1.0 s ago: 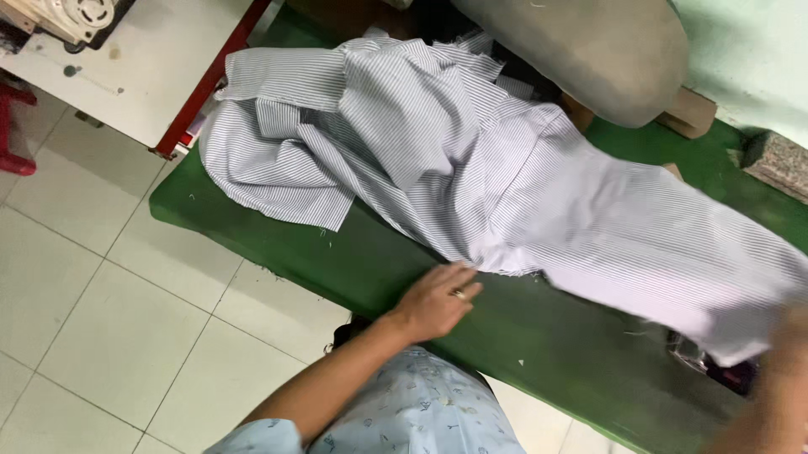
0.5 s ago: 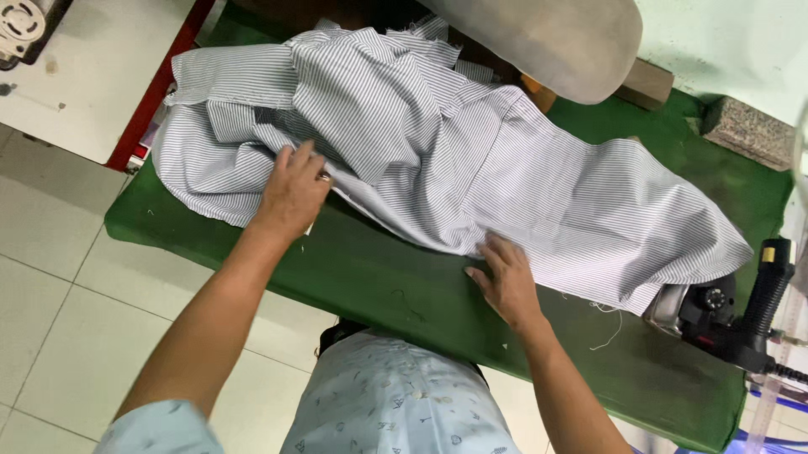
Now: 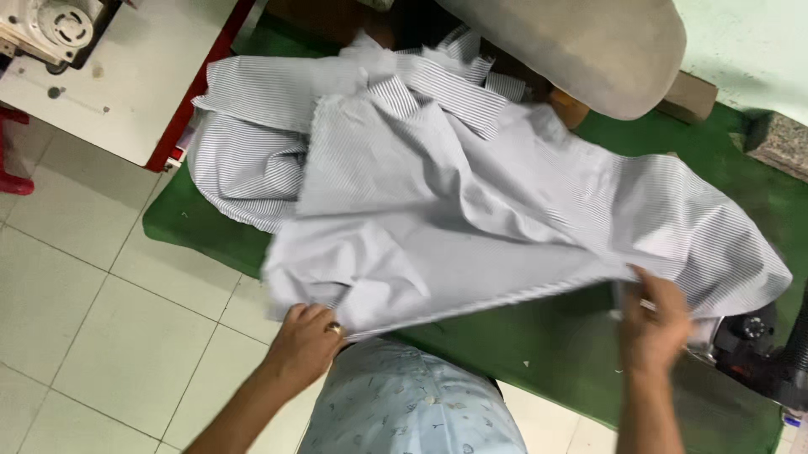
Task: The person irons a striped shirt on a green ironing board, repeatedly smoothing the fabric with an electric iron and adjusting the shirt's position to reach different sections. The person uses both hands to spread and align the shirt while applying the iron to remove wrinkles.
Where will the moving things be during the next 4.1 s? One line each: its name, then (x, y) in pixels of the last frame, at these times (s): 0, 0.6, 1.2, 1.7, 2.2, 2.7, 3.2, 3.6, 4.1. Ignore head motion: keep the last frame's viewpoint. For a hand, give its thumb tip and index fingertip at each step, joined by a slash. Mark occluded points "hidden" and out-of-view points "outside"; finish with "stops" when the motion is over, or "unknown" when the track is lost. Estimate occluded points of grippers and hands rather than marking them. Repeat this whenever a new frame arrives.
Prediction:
striped shirt: (461, 202) (483, 155) (476, 189) (460, 205) (485, 182) (470, 198) (475, 203) (480, 208) (486, 222)
left hand: (342, 346)/(338, 339) (400, 64)/(392, 54) (310, 214)/(315, 210) (375, 241)/(359, 220) (380, 167)/(369, 127) (337, 244)/(338, 198) (499, 354)/(514, 329) (499, 375)/(509, 341) (513, 371)/(523, 343)
right hand: (634, 292)/(637, 275) (687, 275)/(680, 271) (549, 351)/(545, 342) (454, 247)/(463, 213) (598, 220)/(645, 240) (569, 362)/(623, 333) (510, 385)/(542, 355) (598, 388)/(627, 385) outside/(802, 310)

